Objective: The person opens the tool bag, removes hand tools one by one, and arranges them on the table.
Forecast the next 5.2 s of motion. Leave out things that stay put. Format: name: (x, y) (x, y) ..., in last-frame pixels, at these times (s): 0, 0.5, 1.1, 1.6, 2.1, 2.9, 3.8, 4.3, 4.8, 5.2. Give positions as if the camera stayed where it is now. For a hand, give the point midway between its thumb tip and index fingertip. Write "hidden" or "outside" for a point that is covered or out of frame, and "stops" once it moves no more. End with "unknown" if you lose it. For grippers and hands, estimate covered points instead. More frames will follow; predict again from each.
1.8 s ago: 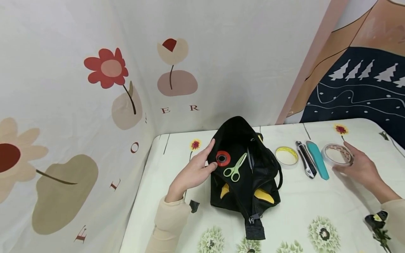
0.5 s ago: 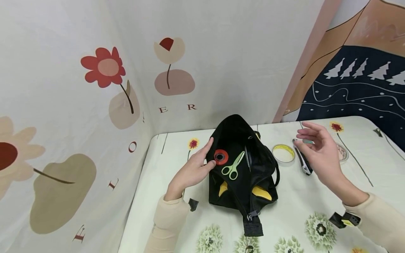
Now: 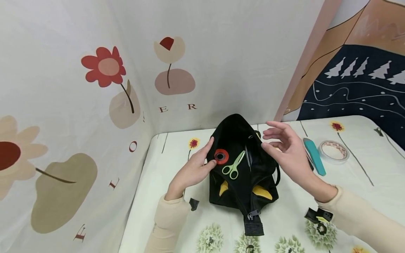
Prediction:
right hand: (261, 134) (241, 136) (230, 144) (228, 153) (227, 159) (228, 165) (230, 165) stops

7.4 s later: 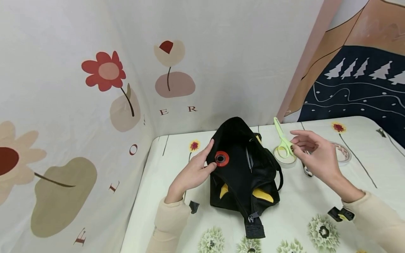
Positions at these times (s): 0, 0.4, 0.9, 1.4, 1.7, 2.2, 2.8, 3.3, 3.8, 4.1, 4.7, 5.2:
light green scissors: (283, 141) (309, 138) (334, 141) (351, 147) (358, 150) (360, 156) (357, 161) (357, 162) stops
right hand: (289, 140) (315, 137) (341, 141) (360, 146) (365, 150) (368, 156) (368, 158) unknown

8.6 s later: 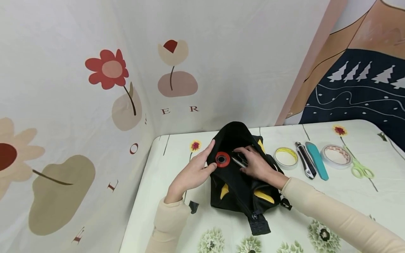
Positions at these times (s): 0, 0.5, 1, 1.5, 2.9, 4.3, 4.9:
black and silver utility knife with ribbed grip: (240, 162) (240, 162) (240, 161) (239, 159) (242, 149) (311, 141) (346, 137)
right hand: (232, 160) (234, 160) (233, 160) (232, 158) (237, 146) (307, 133) (343, 129)

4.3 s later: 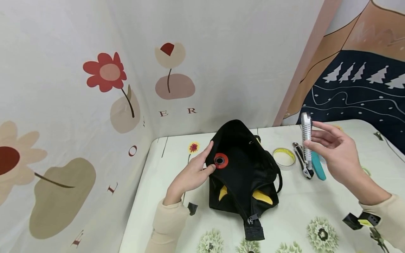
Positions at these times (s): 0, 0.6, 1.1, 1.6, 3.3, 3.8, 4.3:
black and silver utility knife with ribbed grip: (307, 141) (342, 135) (364, 139) (369, 149) hidden (365, 157) (368, 161)
right hand: (304, 133) (339, 129) (360, 130) (360, 138) unknown

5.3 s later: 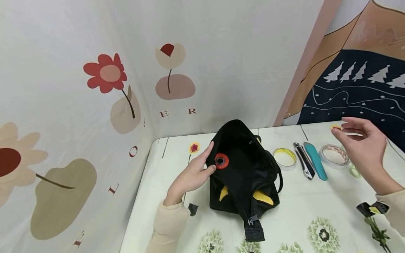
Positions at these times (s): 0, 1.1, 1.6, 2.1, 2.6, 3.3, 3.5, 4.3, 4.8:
right hand: (335, 123) (261, 144) (236, 147) (222, 152) (220, 154) (217, 159) (217, 159) (214, 162) (215, 164)

